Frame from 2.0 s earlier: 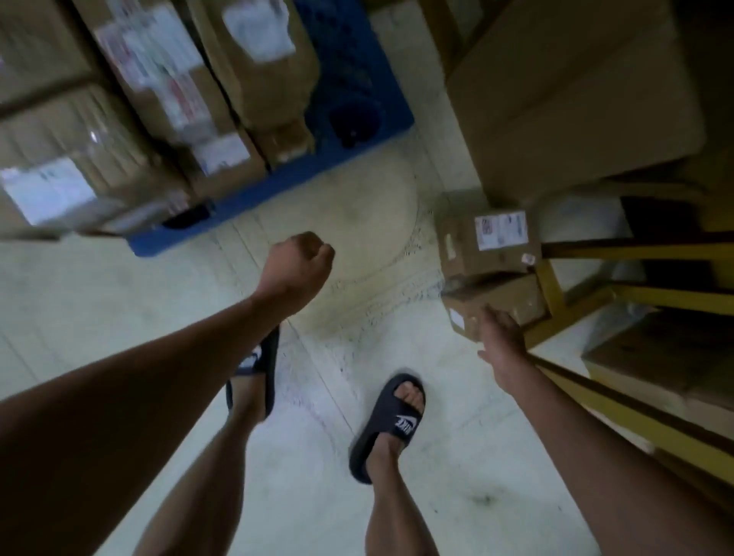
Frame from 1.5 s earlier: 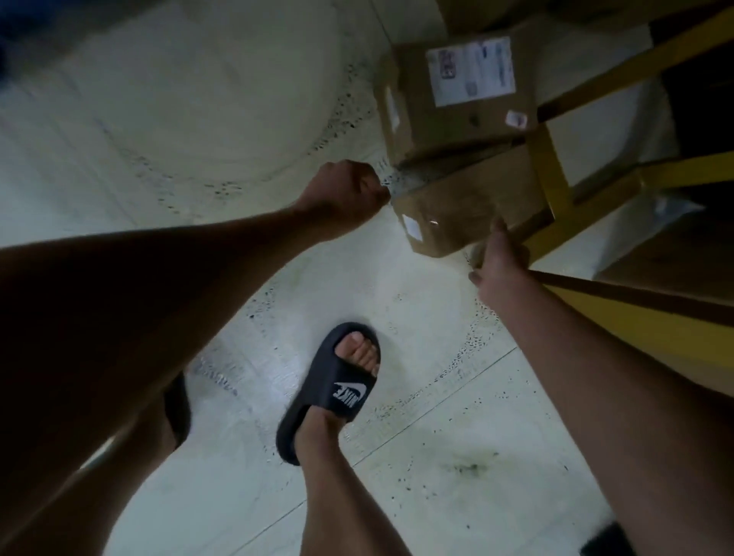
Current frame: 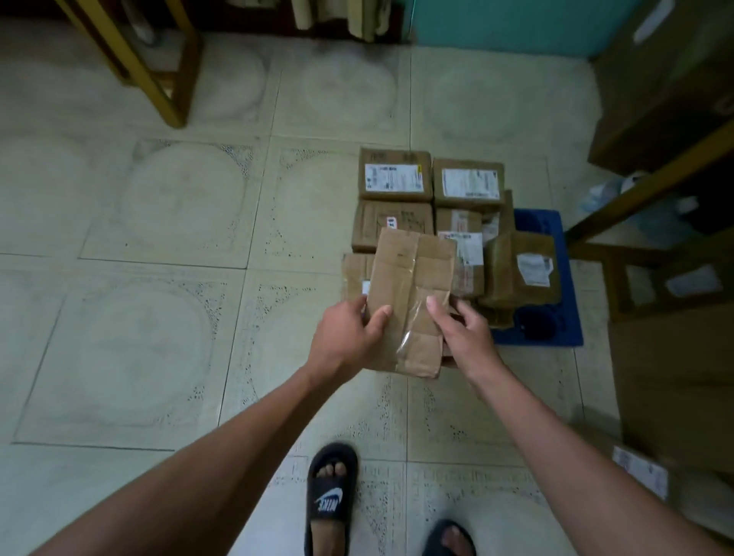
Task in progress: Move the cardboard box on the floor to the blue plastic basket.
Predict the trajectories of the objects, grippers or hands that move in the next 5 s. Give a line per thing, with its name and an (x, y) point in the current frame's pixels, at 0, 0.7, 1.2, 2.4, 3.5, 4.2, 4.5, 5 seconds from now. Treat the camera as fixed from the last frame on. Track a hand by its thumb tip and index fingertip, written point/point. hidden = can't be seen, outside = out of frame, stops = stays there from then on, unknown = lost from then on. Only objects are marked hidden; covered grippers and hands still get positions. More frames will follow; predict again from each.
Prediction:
plain cardboard box with clear tape: (409, 300) (421, 157) (420, 123) (414, 144) stops
cardboard box with white label and red stickers: (625, 470) (625, 470) (625, 470) (625, 470) (625, 470) (620, 478) (623, 484) (616, 424)
left hand: (390, 305)/(377, 315) (407, 138)/(402, 147) (409, 88)/(415, 93) (428, 85)/(418, 95) (662, 402)/(662, 396) (621, 450)/(620, 424) (609, 456)/(609, 447) (589, 414)/(579, 399)
right hand: (427, 296)/(428, 297) (439, 140)/(462, 157) (449, 111)/(436, 136) (427, 145)/(421, 157) (722, 538)/(707, 544) (631, 489)/(612, 503) (625, 496)/(619, 498) (638, 430)/(634, 434)

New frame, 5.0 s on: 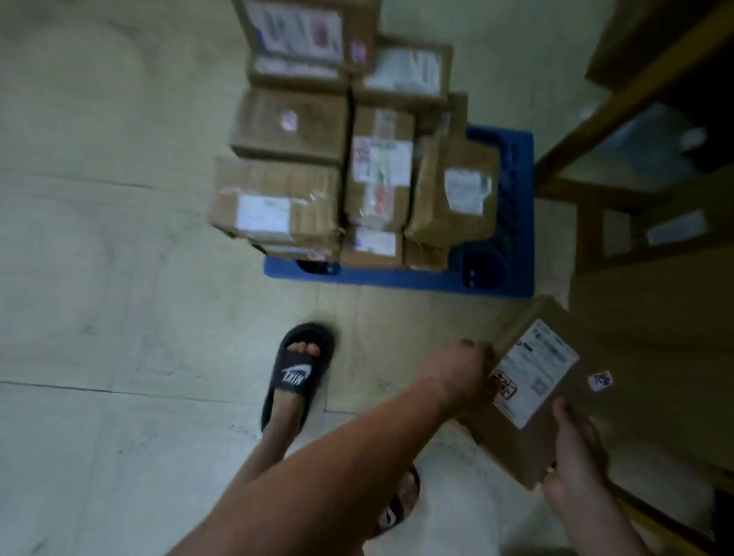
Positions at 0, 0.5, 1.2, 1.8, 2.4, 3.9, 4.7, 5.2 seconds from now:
cardboard box with white label and red stickers: (539, 387) (367, 254) (267, 73) (267, 83) (255, 79) stops
left hand: (498, 375)/(492, 357) (277, 220)/(256, 226) (203, 38)/(197, 58) (214, 65)/(206, 85) (148, 20)/(152, 62) (237, 173)/(274, 194) (243, 146)/(283, 164) (234, 99)/(275, 122)
right hand: (556, 397)/(554, 400) (374, 232)/(376, 251) (275, 32)/(282, 31) (275, 59)/(288, 55) outside outside outside outside

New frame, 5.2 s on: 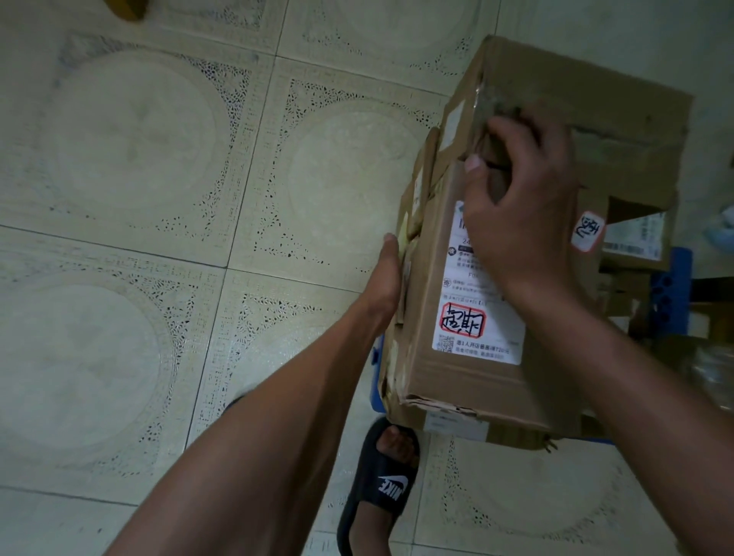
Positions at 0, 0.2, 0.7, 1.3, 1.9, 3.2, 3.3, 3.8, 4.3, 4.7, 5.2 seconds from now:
plain cardboard box with clear tape: (585, 120) (585, 120) (585, 120) (585, 120) (585, 120) (585, 120) (585, 120) (566, 146) (555, 142) (581, 147) (581, 147)
left hand: (390, 236)/(428, 256) (394, 230)/(422, 252) (380, 182)/(377, 193) (381, 19)/(385, 66) (362, 4)/(386, 27) (509, 80)/(493, 118) (552, 59)/(521, 113) (567, 106)/(549, 124) (556, 77)/(524, 115) (542, 49)/(506, 103) (542, 108)/(513, 163)
right hand: (477, 157)/(492, 123) (494, 140)/(505, 118) (577, 203)/(582, 173) (539, 97)/(563, 81) outside (541, 101)/(539, 84) (534, 132)/(524, 114) (534, 182)/(517, 171) (579, 96)/(565, 102) (624, 41)/(611, 43) (609, 91)/(601, 90)

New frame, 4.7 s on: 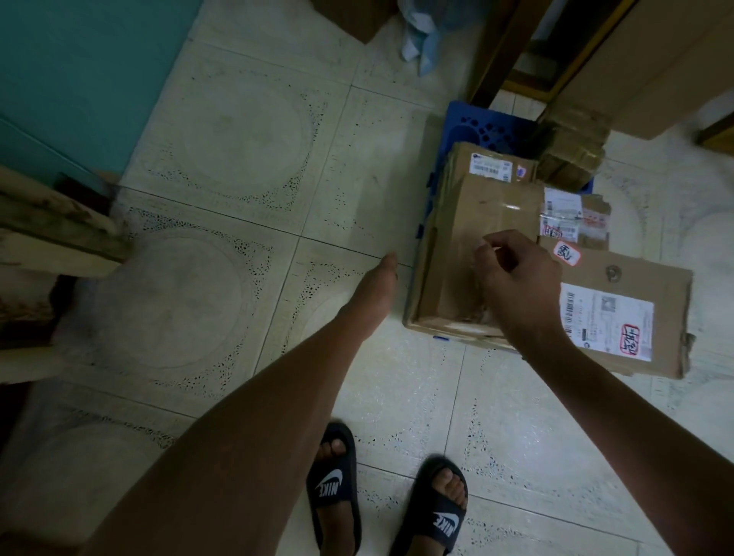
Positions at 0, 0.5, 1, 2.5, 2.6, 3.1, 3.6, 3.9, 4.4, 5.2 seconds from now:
small box with red-and-white tape: (573, 218) (573, 218) (573, 218) (573, 218) (573, 218) (573, 218) (573, 218) (573, 218) (559, 217) (570, 199)
left hand: (396, 249)/(398, 263) (427, 248)/(440, 261) (410, 252)/(407, 259) (714, 206)/(713, 193) (707, 209)/(709, 193) (634, 167)/(630, 161) (625, 164)/(607, 160) (657, 178)/(648, 175) (631, 207)/(645, 200) (622, 210)/(613, 216)
right hand: (483, 240)/(475, 243) (487, 238)/(483, 241) (507, 246)/(500, 246) outside outside outside/(722, 163) (709, 165)/(688, 165) (670, 175)/(653, 179) (602, 208)/(591, 210) (575, 155)/(550, 164)

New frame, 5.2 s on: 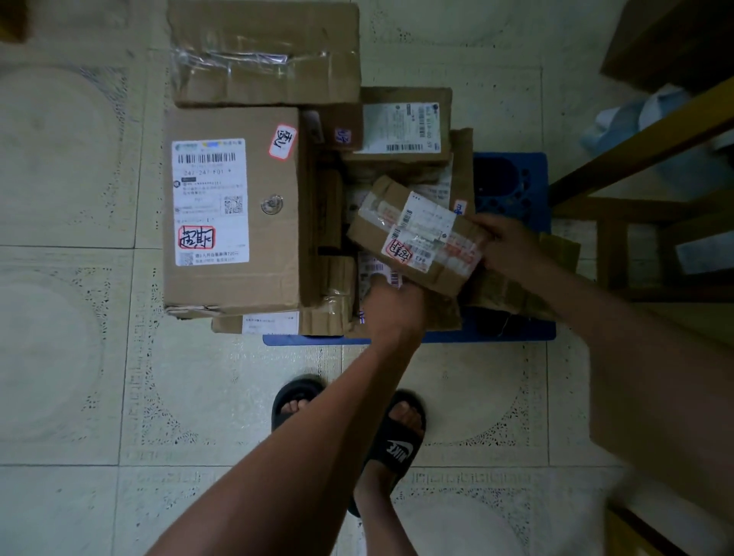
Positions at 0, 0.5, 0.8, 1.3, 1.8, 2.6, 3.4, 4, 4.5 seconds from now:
small box with red-and-white tape: (417, 235) (412, 210) stops
crumpled tape-wrapped brown parcel: (522, 281) (522, 281) (522, 281) (527, 277) (526, 279) (441, 296) (422, 286) stops
left hand: (406, 275)/(404, 282) (400, 241)/(390, 239) unknown
right hand: (479, 234)/(463, 216) (464, 202)/(460, 187) (474, 196)/(471, 189) (575, 269)/(591, 270) (561, 267)/(556, 274) (488, 277)/(480, 280) (455, 274)/(453, 277) (460, 268)/(458, 270) (449, 274)/(451, 281)

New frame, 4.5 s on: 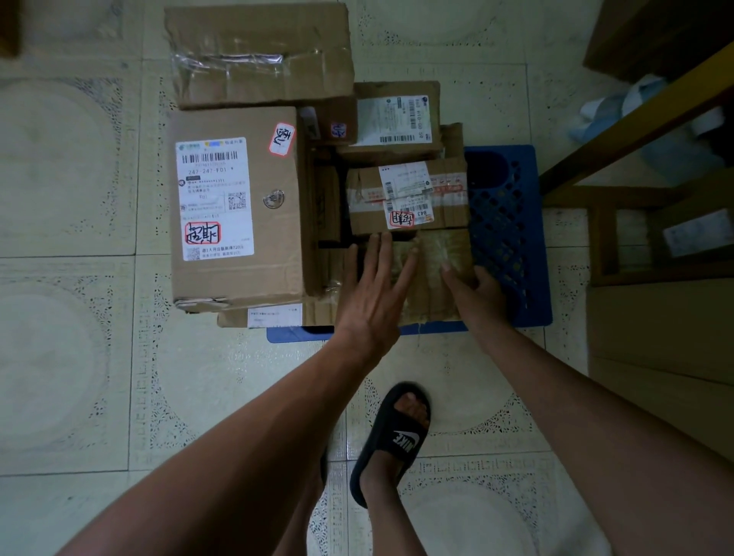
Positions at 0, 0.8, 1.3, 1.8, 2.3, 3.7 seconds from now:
cardboard box with white label and red stickers: (239, 206) (239, 206) (239, 206) (262, 199) (257, 201) (259, 206)
left hand: (395, 320)/(416, 241) (407, 333)/(413, 295) (172, 328)/(186, 315) (215, 316)/(228, 300) (210, 307)/(225, 290) (143, 294)/(181, 293)
right hand: (446, 262)/(449, 269) (450, 259)/(451, 266) (455, 254)/(463, 264) (453, 267)/(446, 277) (444, 265)/(458, 268) (474, 260)/(482, 266)

